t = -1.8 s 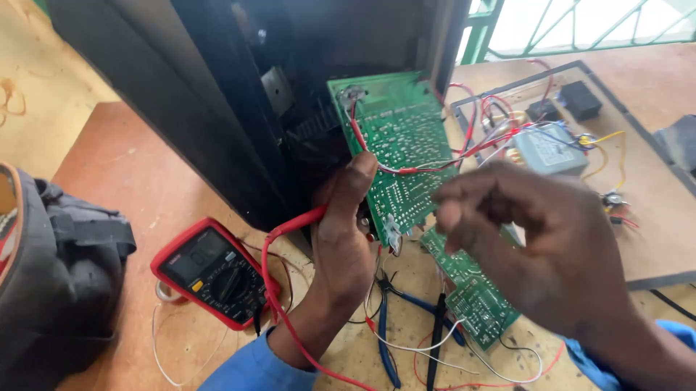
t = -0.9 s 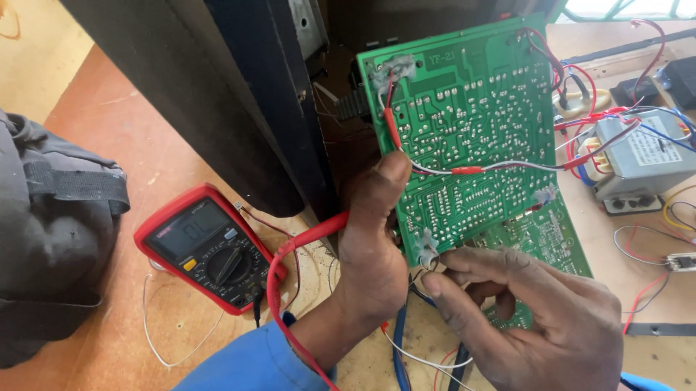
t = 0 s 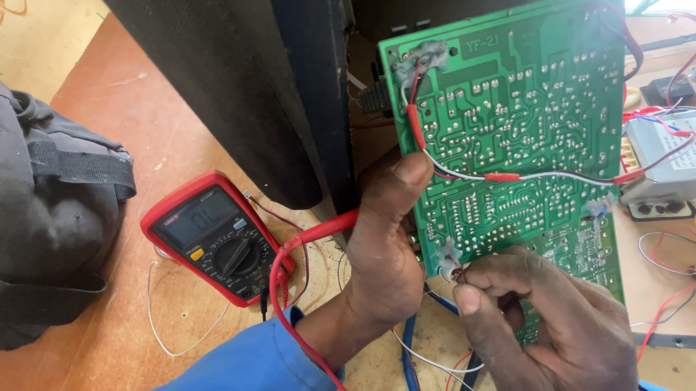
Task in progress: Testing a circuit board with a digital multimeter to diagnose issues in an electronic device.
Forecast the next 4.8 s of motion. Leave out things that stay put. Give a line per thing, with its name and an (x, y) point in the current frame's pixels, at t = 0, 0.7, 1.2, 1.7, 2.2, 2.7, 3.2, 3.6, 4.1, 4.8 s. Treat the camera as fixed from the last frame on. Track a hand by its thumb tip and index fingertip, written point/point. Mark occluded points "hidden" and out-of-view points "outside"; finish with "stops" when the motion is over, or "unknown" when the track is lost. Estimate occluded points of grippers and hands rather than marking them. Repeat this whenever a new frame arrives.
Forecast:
large green circuit board with heatsink: (509, 136) (512, 134) (511, 136) (508, 140) (510, 141) (525, 157) (500, 149) (512, 148) (502, 153) (461, 166)
red multimeter probe: (332, 226) (331, 222) (328, 222) (326, 220) (328, 216) (364, 248) (323, 231) (327, 233) (334, 231) (265, 252)
left hand: (417, 188)/(428, 163) (420, 169)/(461, 163) (417, 167)/(451, 163) (415, 171)/(447, 167) (422, 166)/(476, 148) (446, 217)/(468, 205) (417, 171)/(441, 133) (413, 170)/(448, 148) (420, 171)/(434, 159) (349, 191)/(388, 166)
right hand: (463, 283)/(468, 293) (457, 286)/(471, 294) (468, 291)/(480, 287) (480, 292)/(483, 290) (477, 291)/(484, 291) (480, 280)/(503, 329) (477, 301)/(495, 275) (508, 298)/(515, 282) (471, 305)/(490, 290) (416, 333)/(429, 330)

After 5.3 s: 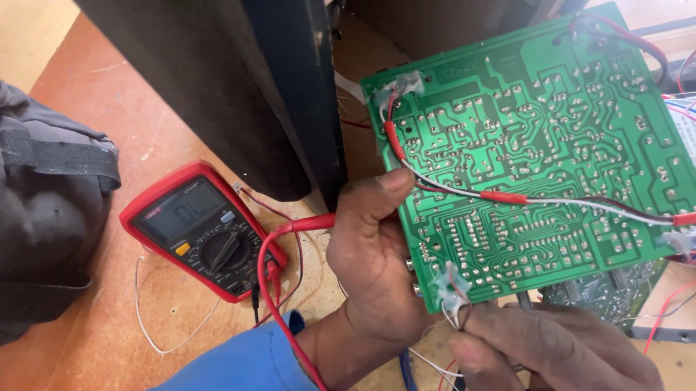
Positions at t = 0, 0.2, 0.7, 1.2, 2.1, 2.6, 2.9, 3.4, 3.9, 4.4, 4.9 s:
large green circuit board with heatsink: (526, 161) (540, 152) (551, 147) (610, 186) (611, 178) (617, 177) (616, 176) (607, 176) (597, 175) (602, 174) (604, 172)
red multimeter probe: (315, 223) (322, 206) (333, 200) (402, 232) (413, 231) (417, 234) (419, 234) (417, 235) (409, 226) stops
left hand: (403, 172)/(451, 150) (413, 155)/(459, 133) (423, 148)/(469, 126) (489, 190)/(532, 172) (504, 190)/(535, 188) (505, 197)/(529, 203) (508, 197)/(535, 209) (510, 194)/(532, 211) (503, 181)/(509, 193) (503, 184)/(505, 187) (501, 186)/(513, 196)
right hand: (468, 329)/(474, 312) (480, 313)/(490, 289) (490, 305)/(494, 283) (548, 349)/(552, 344) (549, 343)/(563, 344) (544, 341)/(560, 344) (544, 334)/(557, 350) (543, 334)/(556, 352) (575, 342)/(579, 329) (556, 334)/(566, 334) (583, 335)/(571, 327)

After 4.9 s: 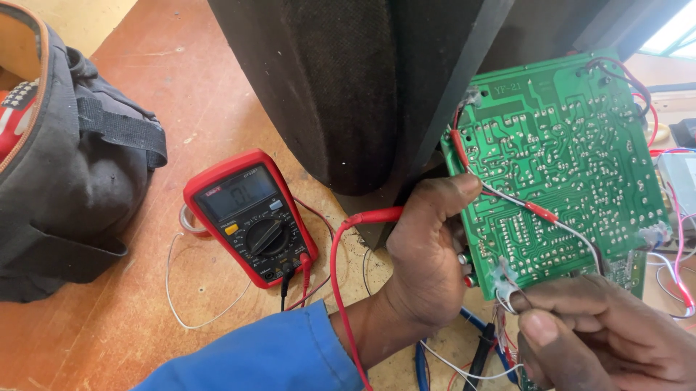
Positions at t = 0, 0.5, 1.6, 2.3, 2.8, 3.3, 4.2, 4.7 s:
large green circuit board with heatsink: (557, 174) (559, 172) (553, 169) (551, 170) (550, 169) (549, 168) (518, 165) (529, 134)
red multimeter probe: (381, 215) (379, 215) (383, 219) (385, 220) (389, 223) (388, 221) (384, 222) (433, 205)
left hand: (469, 181)/(478, 191) (470, 181)/(477, 202) (467, 189)/(475, 211) (479, 187)/(506, 198) (482, 190)/(518, 192) (474, 192)/(489, 208) (450, 189)/(472, 174) (515, 163)/(486, 178)
right hand: (527, 312)/(516, 305) (528, 314)/(516, 305) (512, 316)/(508, 309) (510, 298)/(507, 324) (508, 294)/(510, 328) (503, 305)/(504, 324) (581, 254)/(567, 234) (535, 271)/(575, 176)

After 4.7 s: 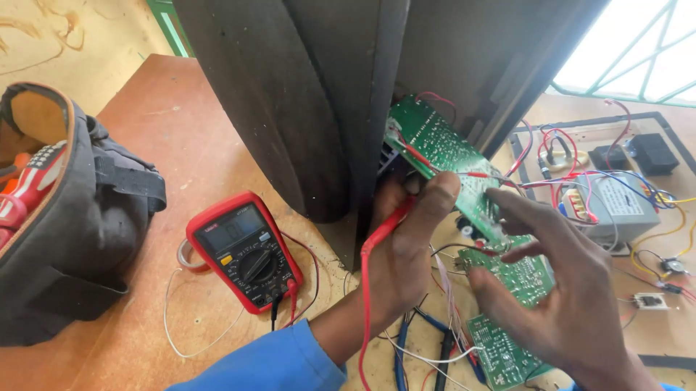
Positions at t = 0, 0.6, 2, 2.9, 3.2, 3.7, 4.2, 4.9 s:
large green circuit board with heatsink: (446, 165) (452, 110) (396, 127) (392, 147) stops
notched green circuit board: (513, 304) (513, 304) (513, 304) (513, 304) (513, 304) (509, 299) (503, 273) (506, 272)
red multimeter probe: (391, 223) (424, 180) (446, 326) (417, 335) (418, 348) stops
thin white, red and black wire bundle: (413, 354) (413, 354) hidden (448, 275) (467, 287) (454, 284) (438, 288) (444, 301)
left hand: (446, 186)/(431, 199) (464, 129)/(442, 121) (488, 274)/(463, 293) (473, 276)/(466, 263) (484, 290)/(478, 278) (472, 287)/(454, 284) (457, 282)/(433, 291) (452, 278)/(440, 283)
right hand: (474, 270)/(492, 193) (485, 141)/(475, 178) (431, 130)/(420, 144) (522, 253)/(517, 233) (499, 307)/(519, 239) (458, 290)/(508, 220) (456, 260)/(503, 201) (489, 335)/(482, 337)

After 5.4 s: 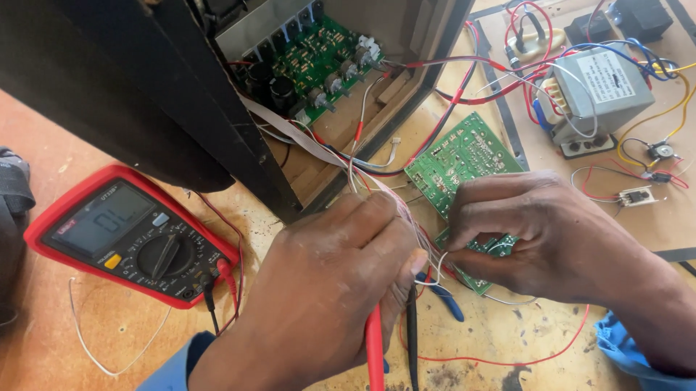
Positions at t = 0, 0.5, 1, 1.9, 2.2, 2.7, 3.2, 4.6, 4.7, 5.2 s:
red multimeter probe: (374, 339) (363, 308) (354, 296) (373, 361) (434, 382) (413, 355) (406, 336) (407, 360) (405, 357) (390, 344)
thin white, red and black wire bundle: (419, 261) (395, 235) (388, 229) (392, 220) (408, 219) (439, 222) (419, 280) (418, 277) (418, 276) (413, 270)
left hand: (416, 254)/(391, 266) (390, 217)/(366, 237) (383, 211)/(354, 242) (403, 247)/(386, 191) (449, 291)/(478, 284) (447, 272)/(452, 267) (429, 270)/(412, 274) (429, 290)/(427, 278) (422, 287)/(424, 273) (411, 274)/(416, 258)
right hand: (439, 259)/(458, 260) (460, 254)/(454, 243) (460, 267)/(457, 261) (522, 243)/(486, 223) (562, 270)/(484, 218) (577, 251)/(490, 217) (479, 375)/(421, 331) (470, 217)/(486, 226) (471, 209)/(487, 192) (458, 303)/(488, 149)

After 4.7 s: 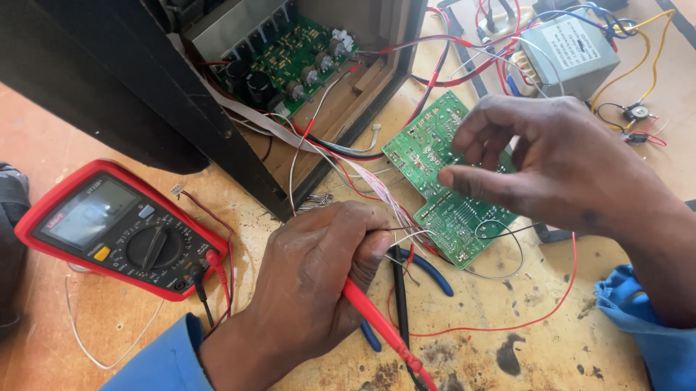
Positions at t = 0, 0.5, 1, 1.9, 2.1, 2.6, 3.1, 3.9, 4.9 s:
notched green circuit board: (448, 179) (447, 173) (430, 147) (443, 177) (455, 153) (458, 141) (453, 151) stops
red multimeter probe: (369, 311) (355, 301) (390, 331) (371, 332) (365, 326) (328, 330) (241, 373) (322, 386) outside
black multimeter probe: (400, 291) (400, 291) (400, 291) (400, 291) (400, 291) (400, 291) (377, 303) (495, 292) (420, 328)
blue-handled wire cutters: (391, 277) (391, 277) (391, 277) (391, 277) (391, 277) (391, 277) (391, 277) (391, 277) (207, 379)
thin white, red and black wire bundle: (383, 237) (383, 234) (413, 251) (415, 256) (397, 239) (371, 232) (352, 240) (353, 225) (353, 225)
left hand: (378, 240)/(388, 234) (369, 229)/(380, 220) (413, 272)/(409, 264) (404, 266)/(401, 271) (385, 246)/(385, 246) (347, 243)/(357, 237) (266, 359)/(339, 271) (333, 345)/(349, 342) outside/(199, 383)
right hand: (443, 180)/(459, 163) (442, 277)/(457, 122) (430, 257)/(454, 104) (483, 258)/(440, 136) (466, 235)/(453, 119) (449, 224)/(450, 117) (391, 299)/(365, 301) (451, 272)/(461, 295) (370, 317)/(357, 317)

